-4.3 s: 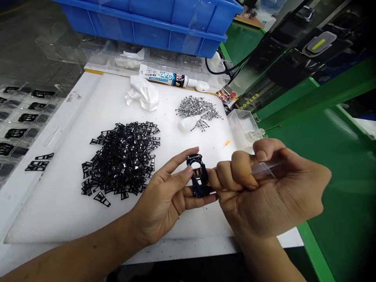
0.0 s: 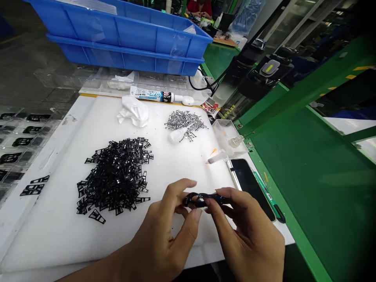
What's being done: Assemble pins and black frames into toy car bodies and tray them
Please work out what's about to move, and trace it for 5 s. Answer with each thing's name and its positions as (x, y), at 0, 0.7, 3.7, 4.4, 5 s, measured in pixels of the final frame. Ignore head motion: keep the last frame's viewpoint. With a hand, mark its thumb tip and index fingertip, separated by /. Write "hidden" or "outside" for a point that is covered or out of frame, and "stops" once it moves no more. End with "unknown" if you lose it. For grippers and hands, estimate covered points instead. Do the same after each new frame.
dark blue toy car body: (204, 200) (216, 217) hidden hidden hidden
dark blue toy car body: hidden hidden (96, 234) (190, 201) (183, 201)
small black plastic frame: (207, 197) (218, 215) hidden hidden hidden
small metal pin: hidden hidden (196, 136) (180, 182) hidden
left hand: (195, 211)/(197, 185) (205, 226)/(211, 225) (125, 196)/(123, 200) (192, 183)/(196, 181) (185, 177)/(191, 186)
right hand: (213, 203)/(218, 192) (226, 224)/(226, 222) (193, 136)/(196, 137) (195, 184)/(195, 183) (184, 146)/(188, 153)

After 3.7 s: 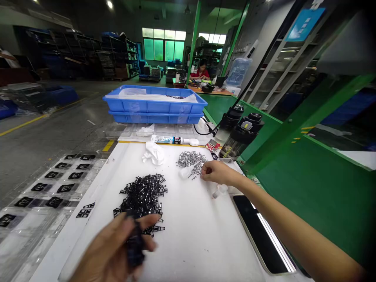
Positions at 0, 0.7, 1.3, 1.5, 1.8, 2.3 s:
dark blue toy car body: (135, 241) (197, 230) (191, 229) (193, 232) (192, 231) (190, 222)
white glue bottle with needle nozzle: (186, 172) (186, 172) (186, 172) (187, 170) (187, 169) (237, 213)
small metal pin: (201, 173) (188, 212) hidden hidden hidden hidden
left hand: (152, 216)/(149, 221) (197, 212)/(202, 213) (192, 208)/(198, 217) (195, 211)/(199, 217) (197, 212)/(200, 218) (195, 214)/(200, 218)
right hand: (198, 173)/(202, 174) (199, 214)/(200, 214) (190, 182)/(194, 187) (179, 168)/(188, 171) (182, 170)/(188, 176) (236, 197)/(236, 198)

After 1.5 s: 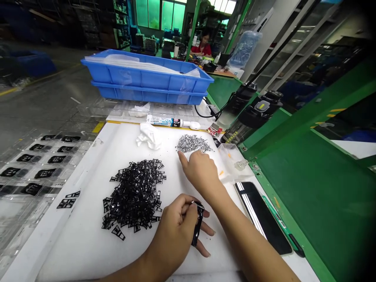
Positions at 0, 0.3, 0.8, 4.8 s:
dark blue toy car body: (197, 223) (197, 223) (193, 212) (191, 209)
white glue bottle with needle nozzle: (187, 156) (188, 154) (253, 206) (179, 163)
right hand: (180, 152)/(189, 157) (182, 155)/(189, 161) (256, 189)/(252, 188) (260, 182)/(270, 165)

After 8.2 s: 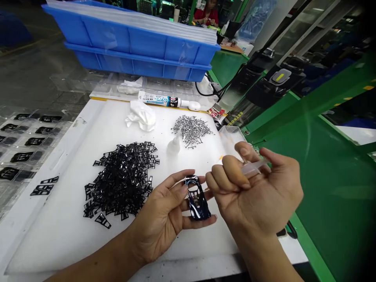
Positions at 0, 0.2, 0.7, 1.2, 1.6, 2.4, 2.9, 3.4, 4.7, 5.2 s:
dark blue toy car body: (197, 198) (197, 199) (197, 198) (195, 198) (195, 198) (189, 191) (192, 194) (191, 194) hidden hidden
syringe with orange tip: (247, 169) (239, 173) (234, 175) (238, 178) (240, 179) (246, 156) (249, 181) (244, 184) hidden (215, 163)
right hand: (263, 142)/(245, 156) (254, 151)/(240, 164) (247, 153)/(235, 167) (250, 156)/(238, 171) (254, 158)/(245, 173) (260, 135)/(229, 143) (251, 160)/(239, 163) (245, 162)/(233, 169) (178, 170)/(172, 163) (152, 186)/(157, 181)

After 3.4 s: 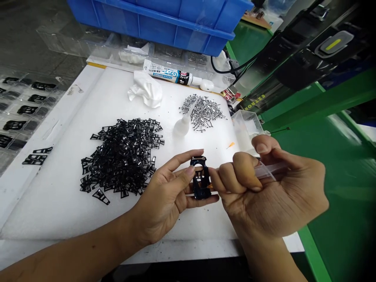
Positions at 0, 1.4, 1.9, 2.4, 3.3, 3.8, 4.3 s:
dark blue toy car body: (200, 178) hidden hidden (207, 189) (209, 185) (212, 185) (214, 183)
syringe with orange tip: (263, 172) hidden (226, 147) stops
small black plastic frame: hidden hidden (153, 165) (240, 183) (210, 183) (213, 186) (215, 183)
right hand: (278, 146)/(262, 152) (191, 148)/(184, 140) (157, 166)/(162, 161) (254, 201)/(254, 187) (226, 209)/(213, 189) (290, 215)/(254, 232) (237, 198)/(235, 188)

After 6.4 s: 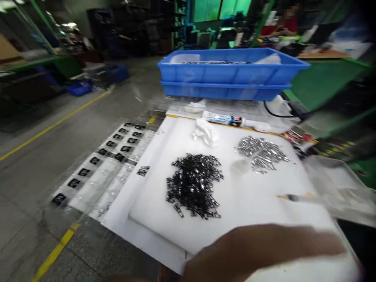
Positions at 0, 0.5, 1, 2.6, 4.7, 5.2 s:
dark blue toy car body: (119, 157) (110, 158) (107, 142) (243, 230) (241, 220) (238, 217)

